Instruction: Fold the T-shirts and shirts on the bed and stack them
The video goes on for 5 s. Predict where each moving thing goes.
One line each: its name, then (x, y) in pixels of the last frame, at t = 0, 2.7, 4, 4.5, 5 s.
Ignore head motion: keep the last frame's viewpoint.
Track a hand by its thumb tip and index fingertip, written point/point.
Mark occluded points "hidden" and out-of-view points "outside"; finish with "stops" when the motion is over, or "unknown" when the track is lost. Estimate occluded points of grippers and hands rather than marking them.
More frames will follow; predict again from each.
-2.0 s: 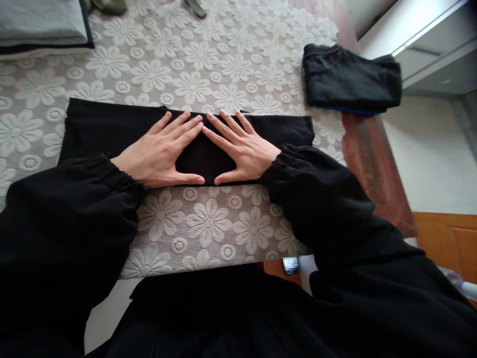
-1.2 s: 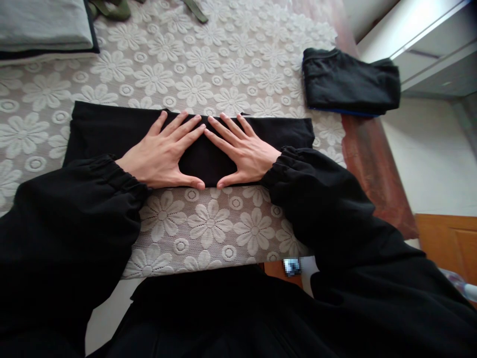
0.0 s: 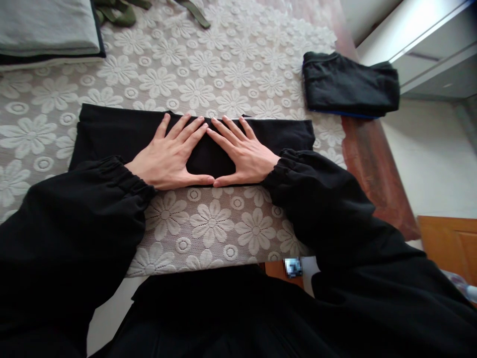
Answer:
black shirt: (200, 151) (194, 153) (246, 160) (250, 154) (252, 153)
left hand: (215, 178)/(211, 123) (81, 143)/(35, 105) (227, 163)/(238, 136) (225, 159)/(230, 125) (226, 159)/(230, 133)
right hand: (212, 187)/(203, 130) (250, 174)/(239, 135) (277, 143)/(292, 129) (283, 143)/(291, 121) (283, 142)/(292, 97)

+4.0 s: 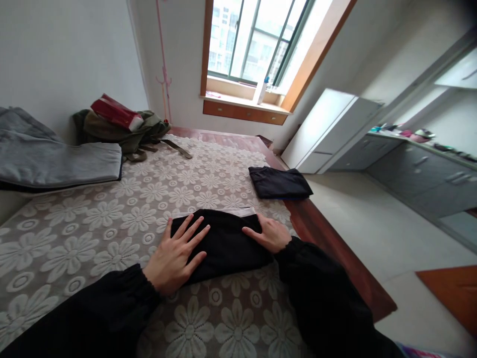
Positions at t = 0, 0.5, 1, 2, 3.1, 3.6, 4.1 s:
black shirt: (222, 244) (222, 239) (227, 247) (222, 237) hidden (283, 178) (280, 178)
left hand: (206, 249)/(214, 225) (204, 246)/(207, 218) (205, 246)/(208, 222) (204, 245)/(208, 222) (202, 247)/(207, 228) stops
right hand: (245, 226)/(254, 212) (246, 227)/(249, 210) (243, 229)/(246, 196) (251, 228)/(246, 203) unknown

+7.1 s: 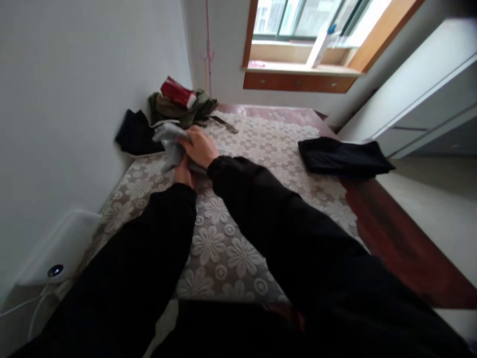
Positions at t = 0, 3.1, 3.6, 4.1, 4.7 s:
light gray T-shirt: (176, 146) (219, 161) (233, 173) (234, 190) (234, 190)
right hand: (175, 138)/(179, 143) (298, 153)/(296, 149) (339, 189)/(346, 183) (305, 204)/(300, 200) (255, 209)/(251, 184)

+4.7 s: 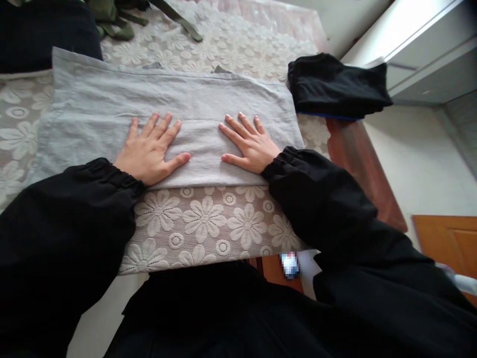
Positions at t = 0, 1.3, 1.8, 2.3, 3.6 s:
light gray T-shirt: (179, 127) (184, 126) (190, 127) (188, 127) (203, 142)
left hand: (185, 153)/(180, 122) (89, 108)/(74, 97) (75, 92)/(63, 86) (51, 75)/(39, 67) (59, 103)/(47, 95)
right hand: (221, 160)/(218, 125) (277, 110)/(282, 100) (282, 106)/(279, 92) (286, 95)/(289, 82) (310, 131)/(299, 133)

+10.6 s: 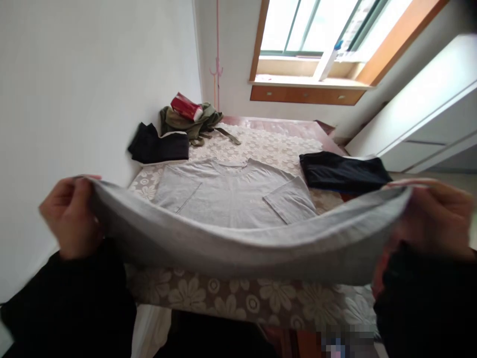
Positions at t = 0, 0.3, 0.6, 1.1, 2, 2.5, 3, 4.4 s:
light gray T-shirt: (237, 224) (240, 199) (237, 201) (231, 197) (225, 200) (221, 197) (226, 205) (226, 205)
left hand: (98, 173)/(106, 172) (162, 148)/(162, 151) (170, 153)/(165, 150) (152, 214)/(141, 216) (138, 230)/(133, 225) unknown
right hand: (379, 178)/(376, 177) (301, 154)/(301, 155) (295, 160)/(295, 157) (314, 227)/(328, 233) (325, 242)/(330, 240) (329, 247)/(325, 243) (301, 240)/(295, 232) (242, 205)/(245, 188)

